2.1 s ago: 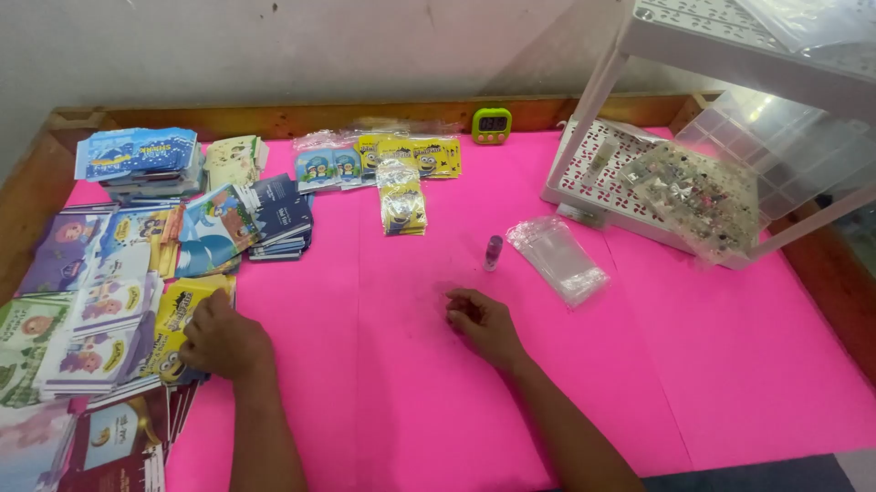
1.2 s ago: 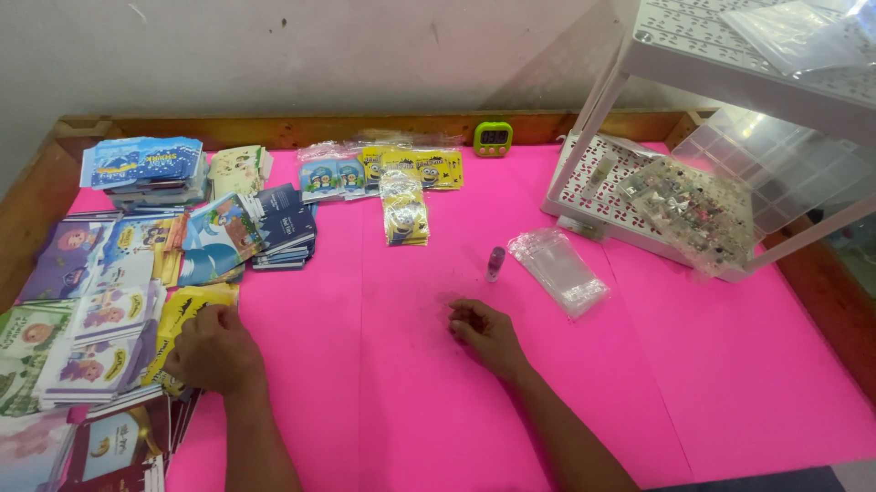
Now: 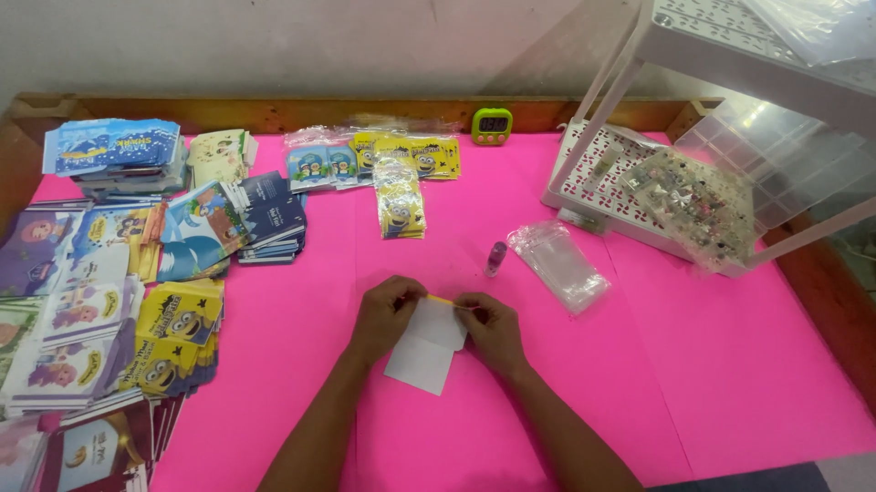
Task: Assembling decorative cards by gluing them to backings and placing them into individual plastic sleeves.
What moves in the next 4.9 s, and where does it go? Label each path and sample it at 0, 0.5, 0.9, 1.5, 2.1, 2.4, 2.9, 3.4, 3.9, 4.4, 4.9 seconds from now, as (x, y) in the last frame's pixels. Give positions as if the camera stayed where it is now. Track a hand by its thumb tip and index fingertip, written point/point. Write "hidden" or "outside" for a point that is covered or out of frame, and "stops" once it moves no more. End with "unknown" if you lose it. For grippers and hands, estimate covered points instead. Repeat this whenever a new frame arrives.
yellow Minion card envelope: (427, 343) (421, 320) (423, 326) (428, 340) (430, 343) (431, 338) (430, 327) stops
purple glue stick: (495, 258) (495, 258) (495, 258) (495, 258) (495, 258) (495, 258) (489, 259) (447, 293) (438, 289) (427, 288) (441, 286)
left hand: (417, 295)/(427, 290) (402, 290)/(410, 268) (410, 293)/(416, 273) (423, 304)/(426, 299) (420, 308)/(422, 314) (415, 300)/(422, 290) (411, 291)/(417, 276) (405, 294)/(409, 274) (402, 294)/(400, 267) stops
right hand: (458, 311)/(453, 301) (456, 308)/(457, 309) (454, 315)/(455, 298) (454, 312)/(449, 310) (457, 316)/(450, 316) (489, 302)/(483, 293) (481, 276)/(499, 244) (452, 304)/(451, 284) (441, 299)/(450, 272) (437, 289)/(425, 261) (451, 286)/(432, 258)

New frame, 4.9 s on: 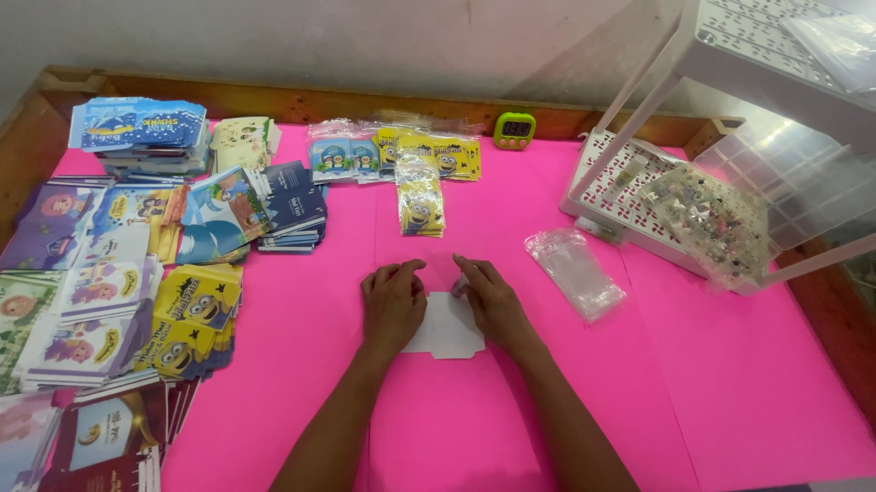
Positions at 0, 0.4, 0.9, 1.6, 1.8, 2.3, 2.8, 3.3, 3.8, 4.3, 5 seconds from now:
purple glue stick: (460, 286) (467, 285) (499, 282) (487, 296) (489, 303) (488, 323) (491, 333) (511, 321) (527, 279) stops
left hand: (415, 294)/(423, 266) (416, 294)/(423, 268) (415, 295)/(423, 269) (455, 321)/(454, 309) (456, 320)/(453, 308) (454, 321)/(453, 309) (454, 320)/(453, 310) (454, 320)/(452, 308) (446, 316)/(453, 301) (443, 307)/(443, 291) (443, 308)/(448, 302)
right hand: (469, 286)/(454, 257) (476, 288)/(462, 258) (497, 289)/(509, 262) (479, 301)/(486, 275) (481, 312)/(488, 286) (486, 337)/(485, 314) (489, 344)/(486, 323) (517, 338)/(503, 320) (514, 291)/(527, 275) (514, 298)/(534, 266) (485, 312)/(466, 296)

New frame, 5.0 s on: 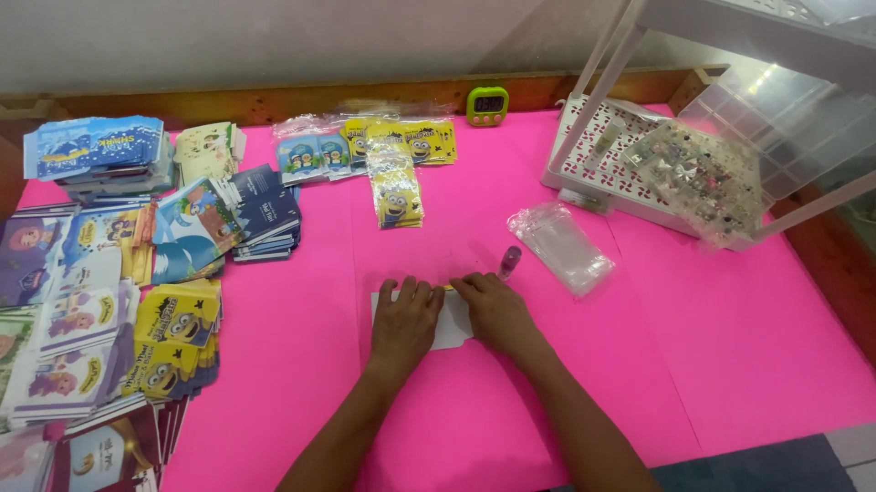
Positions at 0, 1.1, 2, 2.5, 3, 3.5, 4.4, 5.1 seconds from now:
yellow Minion card envelope: (441, 318) (436, 318) (433, 319) (438, 319) (439, 319) (437, 319) (429, 319) (415, 312)
left hand: (430, 301)/(434, 293) (431, 314)/(445, 293) (431, 311)/(447, 288) (430, 312)/(446, 293) (433, 311)/(444, 294) (416, 311)/(423, 296) (410, 309)/(398, 288) (400, 301)/(376, 283)
right hand: (472, 300)/(451, 285) (491, 304)/(474, 273) (473, 304)/(455, 278) (458, 313)/(451, 293) (459, 334)/(451, 295) (458, 332)/(449, 302) stops

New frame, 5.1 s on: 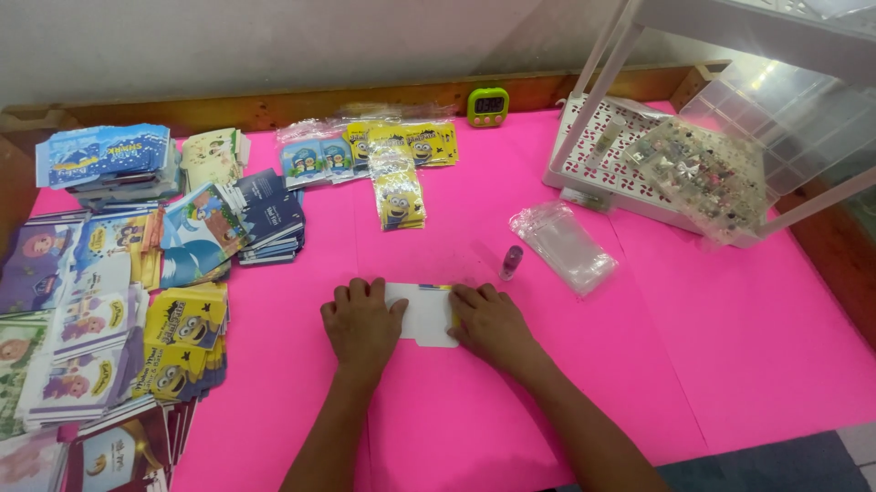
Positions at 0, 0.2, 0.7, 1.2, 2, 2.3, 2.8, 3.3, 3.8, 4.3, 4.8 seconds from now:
left hand: (402, 302)/(379, 284) (402, 304)/(379, 285) (398, 297)/(378, 282) (404, 296)/(383, 289) (403, 297)/(370, 280) (388, 295)/(363, 279) (364, 293)/(360, 292) (395, 277)/(385, 295) (421, 294)/(426, 310) (422, 319)/(430, 295) (432, 337)/(434, 288)
right hand: (454, 330)/(453, 301) (454, 330)/(452, 298) (453, 330)/(452, 302) (454, 330)/(452, 302) (436, 335)/(450, 297) (429, 339)/(440, 301) (427, 338)/(438, 298) (425, 340)/(437, 299) (428, 340)/(444, 285) (446, 319)/(445, 306) (445, 316)/(447, 293)

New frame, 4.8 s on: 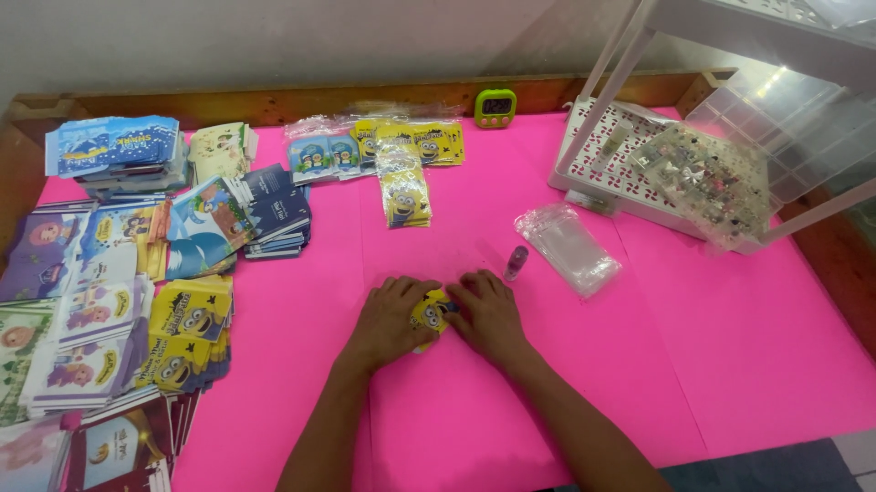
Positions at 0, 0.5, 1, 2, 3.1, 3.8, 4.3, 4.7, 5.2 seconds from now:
yellow Minion card envelope: (431, 316) (430, 320) (429, 320) (436, 288) (424, 278) stops
purple glue stick: (516, 262) (516, 262) (516, 262) (516, 262) (502, 239) stops
clear plastic sleeve: hidden hidden hidden hidden hidden hidden (556, 235) (559, 237) (464, 305)
left hand: (434, 333)/(438, 285) (427, 301)/(422, 288) (426, 298)/(428, 294) (422, 288)/(411, 257) (415, 298)/(428, 285) (415, 298)/(428, 286) (415, 298)/(429, 286) (416, 300)/(430, 288) (435, 295)/(431, 286)
right hand: (447, 313)/(450, 291) (448, 315)/(445, 290) (453, 305)/(456, 302) (458, 296)/(464, 300) (485, 248)/(510, 228) (509, 266)/(517, 236) (566, 246)/(566, 246) (561, 242)/(564, 242) (455, 278)/(458, 282)

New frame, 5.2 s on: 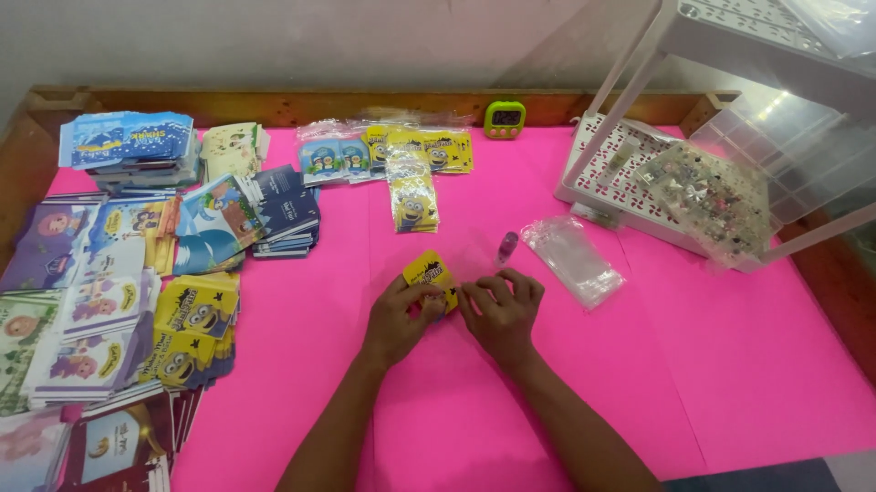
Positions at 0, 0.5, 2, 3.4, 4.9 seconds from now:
yellow Minion card envelope: (430, 284) (430, 287) (413, 267) (440, 300) (455, 334)
clear plastic sleeve: (472, 312) (462, 321) (467, 336) (462, 332) (456, 338)
left hand: (444, 301)/(439, 292) (433, 298)/(435, 296) (407, 281)/(383, 247) (428, 294)/(428, 270) (437, 296)/(436, 300)
right hand: (464, 284)/(467, 288) (455, 292)/(466, 260) (452, 310)/(454, 299) (447, 306)/(448, 299) (451, 298)/(458, 293)

